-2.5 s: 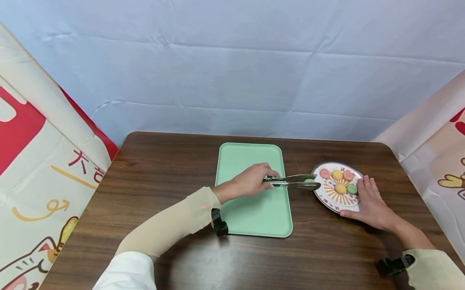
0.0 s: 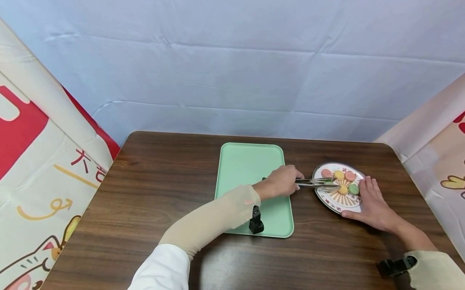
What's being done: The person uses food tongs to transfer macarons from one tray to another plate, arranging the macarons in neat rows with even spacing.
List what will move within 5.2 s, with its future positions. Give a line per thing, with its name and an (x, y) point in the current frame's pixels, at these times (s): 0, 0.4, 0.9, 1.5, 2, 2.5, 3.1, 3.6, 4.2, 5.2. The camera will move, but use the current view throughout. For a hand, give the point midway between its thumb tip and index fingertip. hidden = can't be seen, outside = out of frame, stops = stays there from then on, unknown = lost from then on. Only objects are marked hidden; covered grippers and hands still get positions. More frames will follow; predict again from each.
metal food tongs: (312, 183) (313, 184) (313, 184) (312, 183) (311, 184) (311, 183) (309, 180) (304, 177) (293, 175) (275, 173)
left hand: (307, 183) (309, 183) (308, 182) (307, 182) (307, 183) (307, 181) (304, 179) (299, 178) (289, 176) (271, 174)

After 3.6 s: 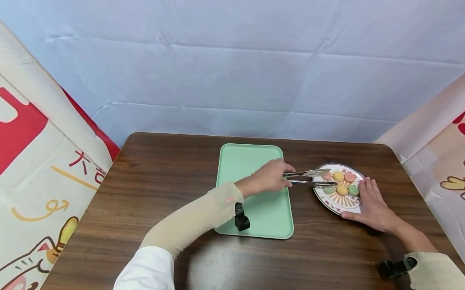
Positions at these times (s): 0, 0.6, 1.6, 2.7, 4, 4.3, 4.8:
metal food tongs: (304, 178) (292, 176) (274, 174) (251, 176) (241, 183) stops
left hand: (299, 178) (289, 177) (271, 175) (249, 177) (240, 184) stops

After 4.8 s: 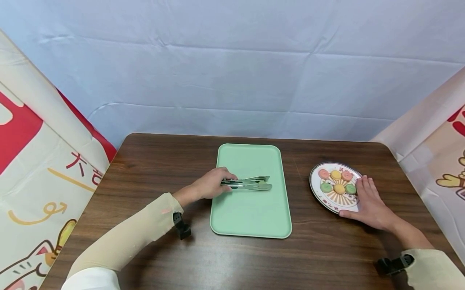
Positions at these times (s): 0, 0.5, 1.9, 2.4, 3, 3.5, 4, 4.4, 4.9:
metal food tongs: (241, 184) (242, 183) (247, 183) (250, 182) (261, 183) (272, 183) (284, 183) (294, 183) (300, 185)
green macaron: (262, 184) (262, 183) (267, 183) (271, 182) (281, 184) (293, 184) (304, 185) (314, 186) (320, 187)
left hand: (240, 185) (241, 184) (244, 183) (248, 182) (258, 183) (268, 183) (279, 183) (287, 184) (293, 185)

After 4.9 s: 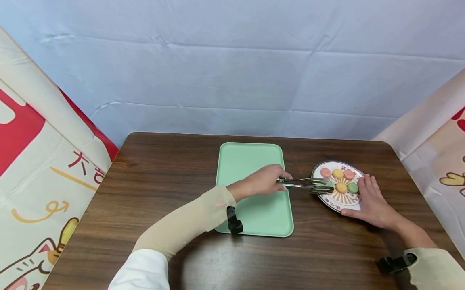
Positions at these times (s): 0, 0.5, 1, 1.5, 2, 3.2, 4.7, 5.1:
metal food tongs: (302, 184) (310, 188) (314, 193) (315, 192) (316, 190) (313, 183) (290, 172) (279, 170)
green macaron: (322, 186) (328, 192) (332, 197) stops
left hand: (294, 184) (304, 188) (309, 191) (310, 190) (310, 190) (308, 185) (287, 175) (277, 173)

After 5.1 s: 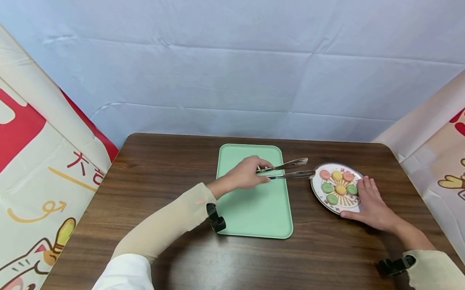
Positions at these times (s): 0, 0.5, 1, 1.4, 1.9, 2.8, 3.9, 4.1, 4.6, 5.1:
metal food tongs: (279, 172) (267, 168) (258, 165) (251, 164) (242, 163) (219, 158) (188, 161) (185, 163) (176, 167) (175, 172)
left hand: (277, 174) (266, 171) (258, 169) (250, 167) (242, 166) (220, 162) (192, 169) (188, 171) (179, 175) (178, 179)

